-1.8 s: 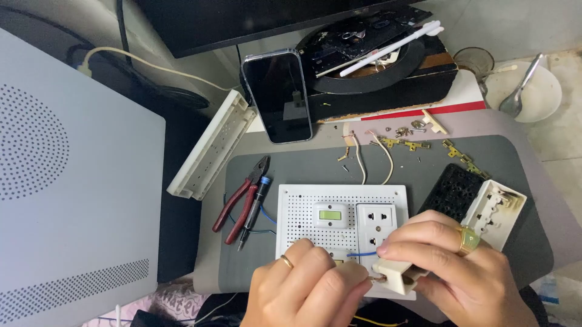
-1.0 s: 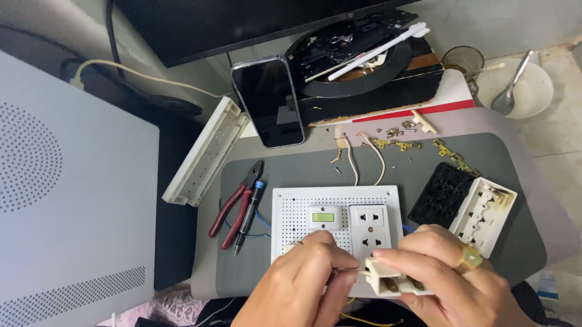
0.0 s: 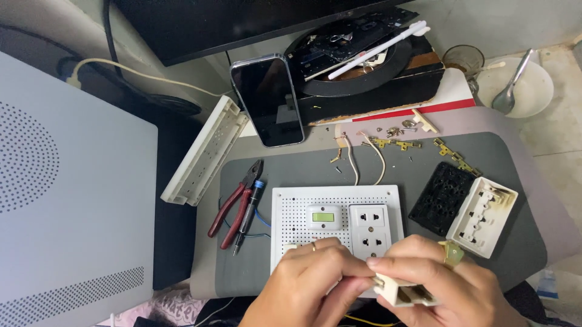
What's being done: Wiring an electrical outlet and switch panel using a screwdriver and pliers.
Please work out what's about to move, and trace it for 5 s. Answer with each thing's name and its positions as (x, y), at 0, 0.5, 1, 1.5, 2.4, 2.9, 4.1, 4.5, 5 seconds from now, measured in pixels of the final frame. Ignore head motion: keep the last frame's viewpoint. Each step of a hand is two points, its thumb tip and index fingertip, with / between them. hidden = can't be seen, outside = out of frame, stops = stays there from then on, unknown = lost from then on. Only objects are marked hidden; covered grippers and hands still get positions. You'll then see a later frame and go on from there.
cream plastic fuse holder: (402, 291) (402, 300) (405, 297) (401, 297) (412, 303) (408, 304) (402, 300) (414, 304) (404, 305)
long cream wire: hidden hidden (282, 227) (311, 234) (270, 245) (283, 244) (278, 243) (280, 233) (319, 209)
left hand: (368, 278)/(366, 278) (371, 279)/(361, 287) (361, 272)/(356, 292) (375, 281)/(364, 280) (381, 282)/(368, 307) (361, 285)/(361, 309) (365, 288)/(365, 305) (369, 304)/(364, 302) (350, 256)/(347, 257)
right hand: (382, 292)/(370, 262) (380, 304)/(369, 274) (385, 296)/(375, 264) (403, 284)/(388, 268) (410, 306)/(395, 279) (396, 291)/(394, 272) (398, 288)/(404, 281) (403, 292)/(392, 295) (379, 289)/(356, 272)

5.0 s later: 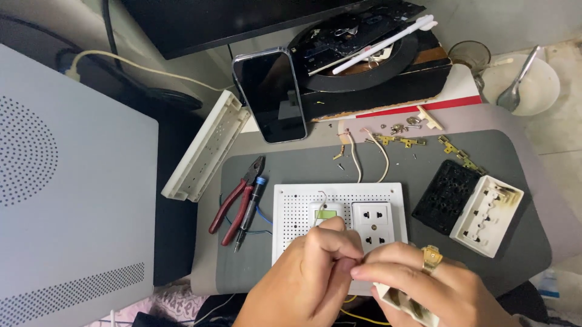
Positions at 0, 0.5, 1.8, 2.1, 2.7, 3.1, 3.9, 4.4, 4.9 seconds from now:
cream plastic fuse holder: (406, 305) (405, 290) (384, 301) (382, 278) (380, 288) (378, 293) (380, 284) (388, 273) (428, 234)
screwdriver with blue cap: (250, 212) (250, 212) (312, 158) (384, 108) (384, 102) (383, 99) (390, 102) (387, 102) (317, 189)
long cream wire: (321, 207) (312, 187) (317, 234) (323, 240) (336, 254) (326, 254) (328, 250) (334, 242) (353, 184)
left hand: (353, 255)/(349, 256) (336, 248)/(359, 240) (321, 170)/(311, 145) (386, 122)/(377, 105) (386, 105)/(379, 93) (385, 103)/(380, 90) (392, 107)/(388, 93) (386, 104)/(381, 94) (301, 189)/(290, 175)
right hand: (381, 289)/(357, 271) (373, 275)/(367, 265) (360, 302)/(351, 285) (367, 283)/(354, 270) (369, 291)/(353, 277) (365, 297)/(349, 279) (364, 288)/(351, 275) (362, 275)/(356, 262) (384, 231)/(395, 216)

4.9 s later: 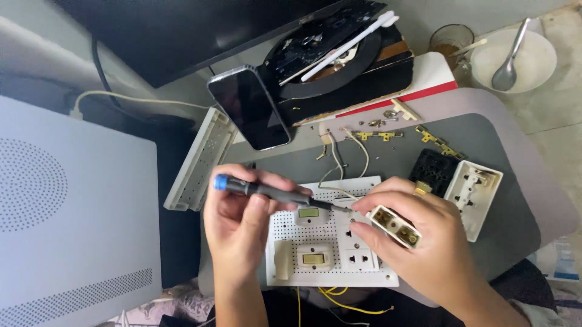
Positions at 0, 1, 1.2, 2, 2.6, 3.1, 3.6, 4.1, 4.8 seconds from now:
cream plastic fuse holder: (394, 226) (383, 243) (382, 244) (378, 241) (377, 241) (375, 240) (371, 241) (370, 243) (366, 244)
screwdriver with blue cap: (277, 193) (281, 222) (279, 235) (271, 243) (315, 260) (322, 263) (324, 259) (327, 265) (336, 253)
left hand: (261, 195)/(254, 183) (274, 231)/(260, 217) (278, 242)/(262, 229) (270, 255)/(218, 224) (306, 260)/(329, 242) (311, 268)/(334, 246) (326, 279)/(313, 274) (337, 287)/(326, 276) (339, 289)/(321, 294)
right hand: (354, 226)/(362, 211) (347, 222)/(354, 218) (348, 224)/(354, 222) (347, 231)/(350, 217) (353, 231)/(351, 217) (348, 230)/(348, 217) (357, 230)/(349, 220) (358, 233)/(349, 225) (349, 237)/(346, 228)

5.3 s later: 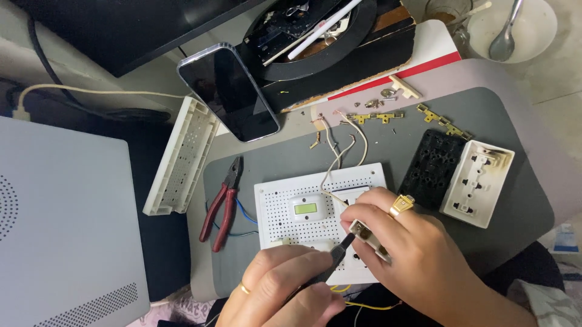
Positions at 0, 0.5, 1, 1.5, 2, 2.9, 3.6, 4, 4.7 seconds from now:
screwdriver with blue cap: (329, 265) (328, 267) (335, 255) (336, 251) (336, 246) (323, 262) (332, 271) (327, 267) (321, 258)
left hand: (342, 292)/(330, 294) (339, 291)/(340, 290) (338, 282)/(332, 294) (334, 285)/(321, 294) (335, 296)/(327, 288) (333, 291)/(307, 273) (341, 291)/(327, 294) (356, 295)/(319, 293) (327, 267)/(317, 289)

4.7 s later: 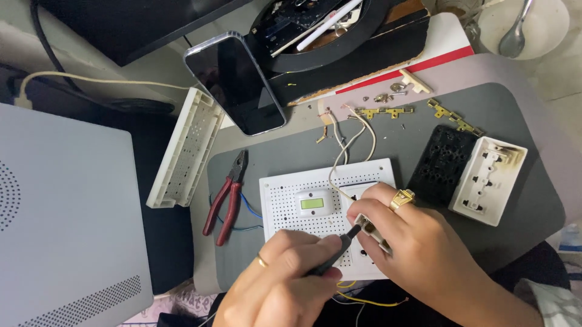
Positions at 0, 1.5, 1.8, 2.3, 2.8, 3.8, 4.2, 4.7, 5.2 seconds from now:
cream plastic fuse holder: (372, 232) hidden hidden hidden hidden (408, 237) (388, 243) (389, 260) (381, 279)
screwdriver with blue cap: (331, 255) (349, 226) (342, 232) (340, 233) (351, 222) (322, 227) (340, 223) (349, 234) (301, 231)
long cream wire: (333, 169) (346, 153) (343, 154) (344, 154) (345, 153) (323, 179) (317, 176) (333, 172) (390, 136)
left hand: (336, 265)/(327, 286) (349, 237)/(338, 222) (339, 247)/(334, 227) (345, 243)/(339, 219) (351, 229)/(341, 211) (348, 246)/(340, 223) (368, 239)/(350, 247) (376, 260)/(374, 244) (343, 253)/(345, 228)
right hand: (363, 228)/(355, 219) (407, 188)/(392, 194) (394, 196)/(379, 200) (384, 199)/(377, 190) (385, 193)/(385, 193) (365, 223)/(368, 212) (358, 237)/(371, 209) (406, 213)/(356, 207) (386, 250)/(359, 279)

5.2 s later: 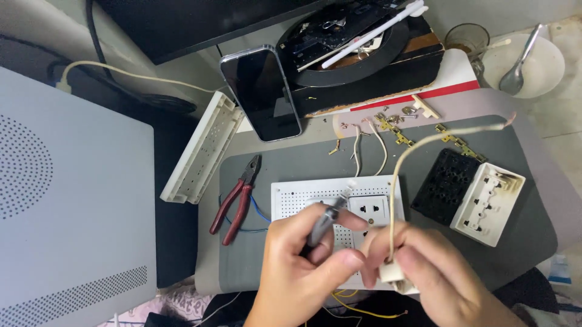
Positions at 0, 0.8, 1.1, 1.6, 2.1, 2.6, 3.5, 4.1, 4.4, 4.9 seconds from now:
cream plastic fuse holder: (395, 276) (405, 294) (408, 290) (446, 241) (461, 225) (458, 227) (452, 223) (453, 221) (444, 232) (444, 234)
screwdriver with blue cap: (321, 227) (366, 282) (364, 271) (370, 238) (405, 252) (404, 254) (435, 242) (438, 239) (409, 258) (414, 255)
long cream wire: (411, 148) (350, 162) (314, 177) (416, 148) (458, 102) (468, 99) (499, 125) (488, 126) (488, 214) (475, 235)
left hand: (363, 249)/(361, 229) (369, 264)/(387, 275) (382, 279)/(396, 265) (366, 245)/(373, 242) (411, 260)/(415, 244) (408, 262)/(416, 253) (419, 261)/(421, 231) (416, 262)/(428, 230) (417, 267)/(443, 265) (414, 265)/(436, 257)
right hand: (403, 249)/(371, 277) (405, 257)/(376, 281) (400, 247)/(373, 241) (442, 198)/(434, 225) (471, 188)/(457, 212) (474, 194)/(457, 212) (468, 221)/(469, 216) (469, 221)/(474, 214) (455, 233)/(454, 225) (455, 233)/(458, 226)

